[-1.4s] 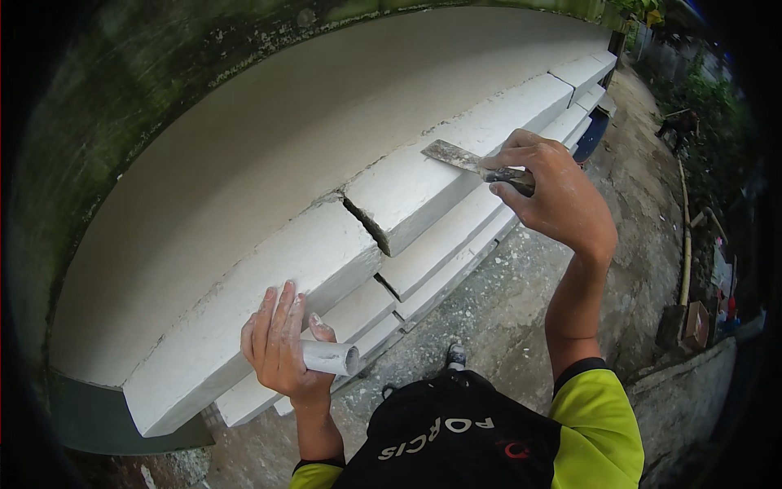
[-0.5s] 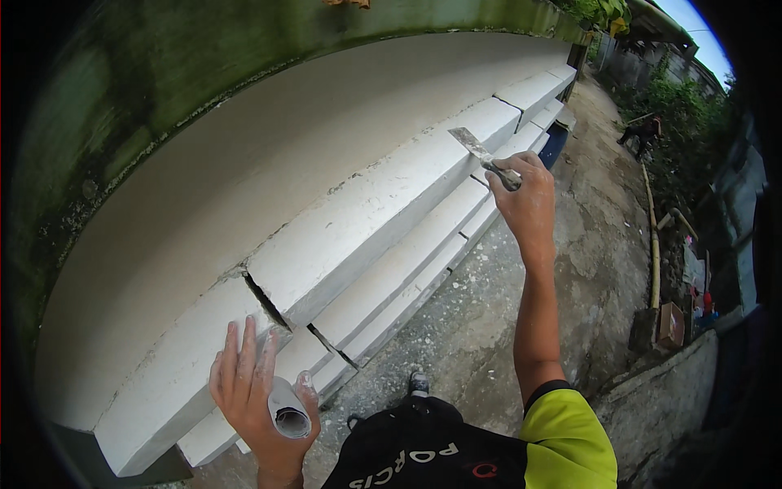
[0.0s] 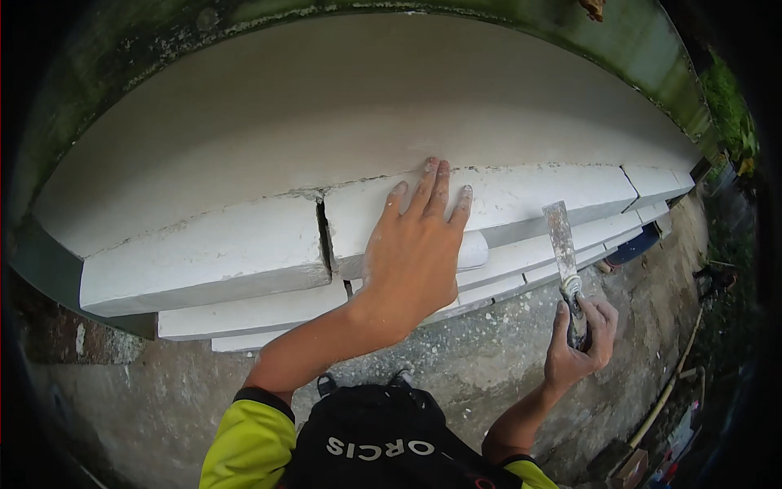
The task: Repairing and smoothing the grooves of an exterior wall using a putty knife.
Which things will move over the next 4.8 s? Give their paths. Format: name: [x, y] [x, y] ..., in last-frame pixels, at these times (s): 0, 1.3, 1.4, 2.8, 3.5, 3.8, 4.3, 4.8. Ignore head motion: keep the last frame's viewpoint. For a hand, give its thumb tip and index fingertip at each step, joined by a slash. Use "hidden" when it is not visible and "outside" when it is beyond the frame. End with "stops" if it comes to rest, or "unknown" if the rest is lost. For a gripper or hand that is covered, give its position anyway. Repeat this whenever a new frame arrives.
putty knife with dark handle: [569, 279] [499, 331] [483, 328] [478, 248] [586, 256] [584, 217] [591, 226] [625, 221]
short white PVC pipe: [464, 252] [279, 332] [265, 324] [216, 324] [315, 311] [339, 290] [345, 302] [436, 287]
left hand: [429, 258]/[459, 196] [281, 327]/[295, 271] [262, 321]/[269, 260] [215, 313]/[220, 280] [314, 296]/[334, 267] [332, 279]/[350, 231] [329, 285]/[353, 243] [451, 260]/[422, 230]
right hand: [566, 305]/[580, 298] [505, 370]/[522, 352] [490, 368]/[506, 346] [488, 283]/[503, 257] [580, 270]/[619, 277] [576, 233]/[615, 234] [603, 240]/[603, 240] [631, 235]/[624, 245]

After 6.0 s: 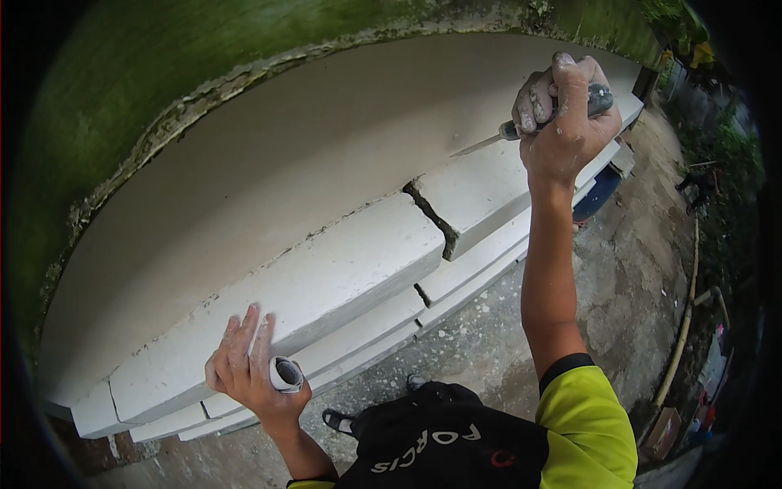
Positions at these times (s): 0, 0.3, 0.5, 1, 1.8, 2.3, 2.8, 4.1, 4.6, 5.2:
putty knife with dark handle: [523, 126] [535, 114] [539, 113] [546, 117] [553, 200] [538, 197] [555, 210] [584, 192] [561, 187] [491, 281]
short white PVC pipe: [285, 373] [286, 371] [287, 372] [285, 370] [280, 369] [276, 371] [270, 373] [266, 371] [270, 374] [290, 367]
left hand: [287, 361]/[265, 320] [288, 359]/[269, 318] [281, 364]/[270, 321] [283, 362]/[268, 319] [274, 359]/[262, 320] [270, 360]/[259, 320] [271, 363]/[254, 322] [262, 356]/[249, 323] [268, 363]/[253, 322] [286, 357]/[272, 319]
right hand: [560, 61]/[560, 97] [585, 54]/[579, 88] [595, 54]/[586, 89] [599, 60]/[596, 98] [609, 194]/[587, 191] [552, 208]/[549, 204] [575, 225]/[566, 222] [598, 203]/[597, 203] [579, 194]/[581, 189] [511, 304]/[522, 285]

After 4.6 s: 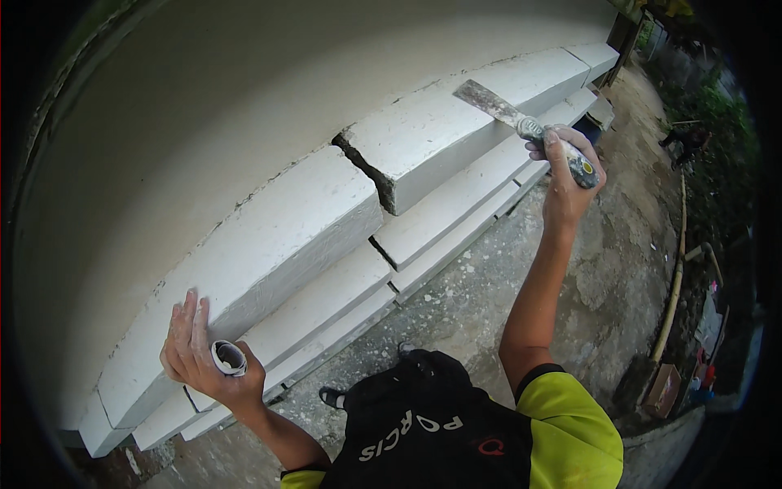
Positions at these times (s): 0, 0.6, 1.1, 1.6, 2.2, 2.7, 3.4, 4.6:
putty knife with dark handle: [528, 128] [448, 235] [506, 226] [469, 205] [421, 185] [438, 205] [443, 197] [452, 236]
short white PVC pipe: [227, 357] [246, 348] [250, 350] [263, 347] [244, 345] [242, 351] [246, 347] [252, 345]
left hand: [228, 345]/[202, 303] [244, 337]/[221, 298] [254, 334]/[227, 298] [255, 342]/[236, 293] [252, 344]/[222, 300] [244, 339]/[219, 306] [259, 332]/[229, 301] [265, 329]/[231, 298]
right hand: [549, 135]/[551, 130] [473, 261]/[486, 238] [576, 228]/[551, 223] [528, 199]/[507, 215] [526, 168]/[490, 205] [523, 228]/[499, 255] [546, 182]/[514, 222] [512, 329]/[534, 284]

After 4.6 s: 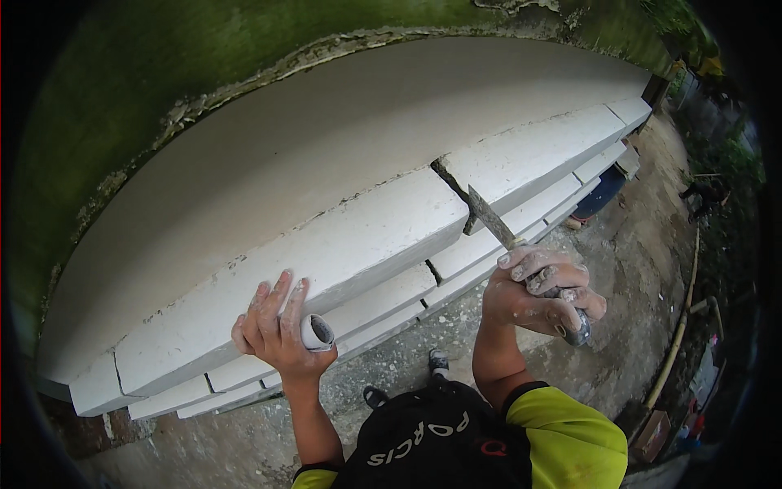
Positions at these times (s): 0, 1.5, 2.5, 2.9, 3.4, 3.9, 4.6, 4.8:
putty knife with dark handle: [523, 254] [497, 228] [504, 227] [520, 238] [516, 261] [529, 328] [555, 327] [549, 318]
short white PVC pipe: [314, 331] [315, 334] [314, 330] [316, 334] [318, 333] [412, 309] hidden hidden
left hand: [330, 318]/[300, 285] [337, 325]/[303, 287] [314, 324]/[303, 283] [313, 326]/[304, 283] [325, 326]/[309, 281] [408, 317]/[399, 280] [438, 294]/[429, 263] [429, 301]/[417, 267]
right hand: [562, 320]/[572, 295] [511, 278]/[510, 267] [511, 206]/[521, 222] [506, 198]/[528, 205] [542, 239]/[548, 245] [531, 317]/[531, 325] [554, 314]/[553, 323] [546, 305]/[547, 310]

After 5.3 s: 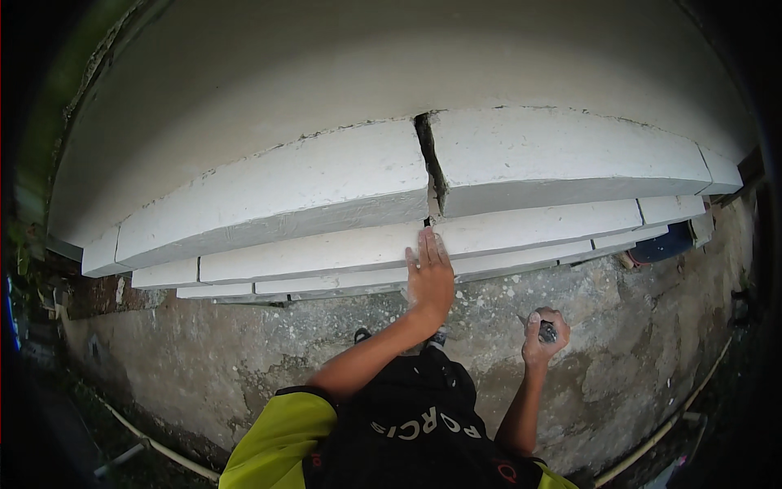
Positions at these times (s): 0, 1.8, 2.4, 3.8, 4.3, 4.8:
putty knife with dark handle: [540, 328] [471, 201] [545, 237] [681, 285] [522, 325] [494, 322]
short white PVC pipe: hidden [361, 309] [343, 315] [380, 317] [359, 322] [139, 279]
left hand: [441, 272]/[447, 237] [361, 321]/[384, 280] [340, 326]/[361, 289] [388, 332]/[394, 294] [374, 322]/[377, 307] [140, 285]/[120, 255]
right hand: [531, 314]/[532, 319] [482, 211]/[465, 126] [542, 218]/[507, 154] [684, 242]/[694, 224] [518, 303]/[516, 297] [487, 300]/[483, 289]

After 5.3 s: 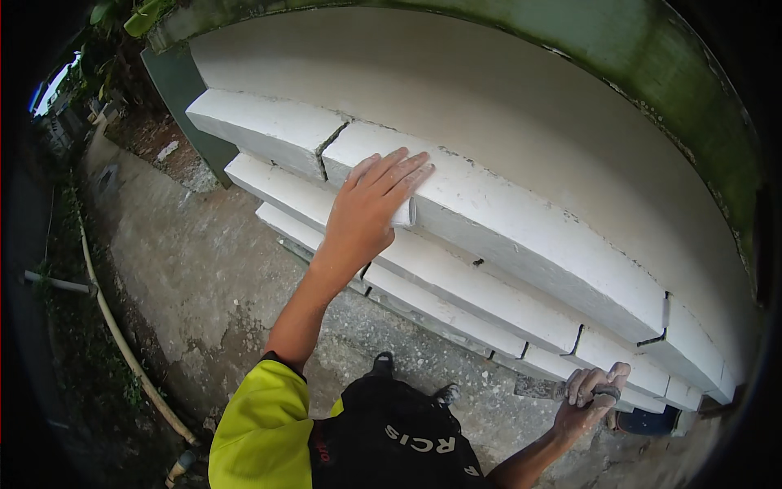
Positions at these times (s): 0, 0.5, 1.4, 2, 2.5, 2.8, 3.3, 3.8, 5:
putty knife with dark handle: [601, 396] [561, 248] [515, 231] [613, 406] [611, 393] [582, 339] [562, 304] [605, 357] [400, 145]
short white PVC pipe: [400, 213] [364, 202] [362, 207] [466, 268] [484, 299] [412, 325] [377, 371] [464, 276] [312, 185]
left hand: [385, 211]/[429, 168] [363, 197]/[388, 157] [364, 205]/[387, 161] [437, 261]/[514, 228] [481, 291]/[517, 275] [407, 329]/[409, 286] [377, 374]/[373, 342] [446, 273]/[484, 227] [317, 180]/[314, 143]
right hand: [613, 394]/[609, 374] [624, 271]/[649, 279] [567, 261]/[607, 277] [637, 447]/[650, 454] [634, 439]/[642, 432] [618, 409]/[602, 393] [598, 355]/[582, 347] [631, 415]/[644, 396] [431, 147]/[451, 146]

